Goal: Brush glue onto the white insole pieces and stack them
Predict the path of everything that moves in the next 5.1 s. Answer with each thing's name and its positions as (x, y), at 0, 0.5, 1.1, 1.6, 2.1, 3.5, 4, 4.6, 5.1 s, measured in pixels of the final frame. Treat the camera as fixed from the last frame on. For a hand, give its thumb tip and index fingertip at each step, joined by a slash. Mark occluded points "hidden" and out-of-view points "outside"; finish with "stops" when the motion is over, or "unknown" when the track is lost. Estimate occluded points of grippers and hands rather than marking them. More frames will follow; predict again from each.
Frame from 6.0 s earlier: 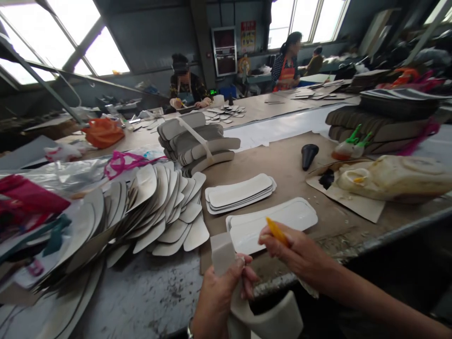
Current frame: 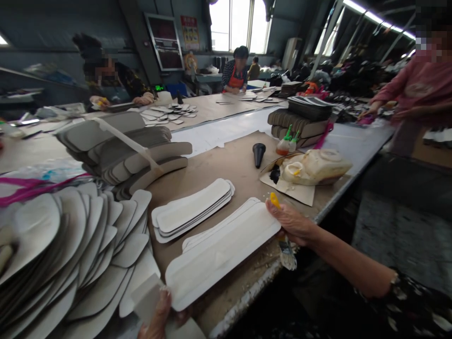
yellow-handled glue brush: (281, 229) (275, 225) (245, 190) (232, 170) (235, 199) (265, 233) (247, 254) (230, 268) (246, 280)
bunch of thin gray strips: (148, 299) (152, 295) (119, 263) (156, 269) (174, 269) hidden hidden (177, 278) (181, 302)
white insole piece: (222, 254) (229, 246) (195, 212) (191, 207) stops
left hand: (168, 276)/(182, 287) (174, 277)/(174, 276) (143, 242)/(150, 257) (176, 252)/(173, 256) (190, 261)/(189, 267) unknown
right hand: (266, 200)/(270, 220) (255, 205)/(265, 218) (222, 177)/(235, 185) (223, 171)/(230, 176) (219, 194)/(226, 205) (253, 225)/(253, 227) (236, 249)/(238, 247) (222, 267)/(218, 275) (227, 260)/(233, 273)

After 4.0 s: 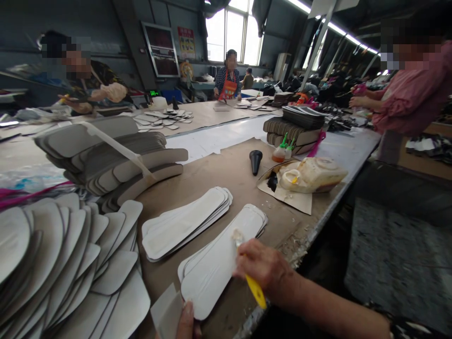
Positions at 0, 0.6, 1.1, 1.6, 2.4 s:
yellow-handled glue brush: (249, 275) (232, 298) (252, 313) (246, 293) (271, 272)
bunch of thin gray strips: hidden (168, 309) outside outside outside
thin gray strip: hidden hidden hidden (216, 325) (255, 327)
right hand: (237, 270)/(239, 267) (223, 297)/(218, 306) (230, 289)/(236, 303) (218, 301)/(226, 306) (243, 256)/(251, 266)

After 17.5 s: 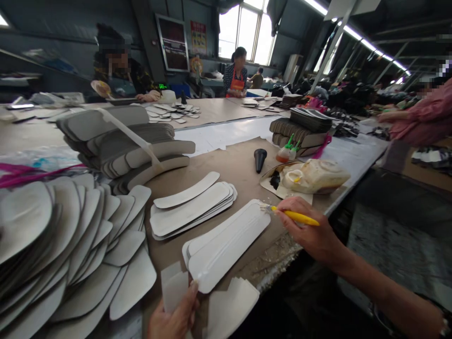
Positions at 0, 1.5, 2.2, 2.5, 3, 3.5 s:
yellow-handled glue brush: (291, 215) (295, 213) (234, 286) (246, 274) (284, 278) (216, 247)
bunch of thin gray strips: (174, 287) (178, 295) (196, 322) (211, 326) (247, 324) (168, 289)
thin gray strip: hidden hidden hidden (218, 289) (262, 280) (207, 259)
left hand: (200, 277)/(195, 289) (209, 283)/(202, 292) (227, 312)/(238, 329) (234, 315)/(236, 309) (269, 330)/outside (193, 278)/(188, 298)
right hand: (282, 212)/(278, 212) (284, 210)/(282, 211) (209, 317)/(219, 315) (227, 280)/(232, 291) (264, 245)/(267, 248) (209, 264)/(223, 266)

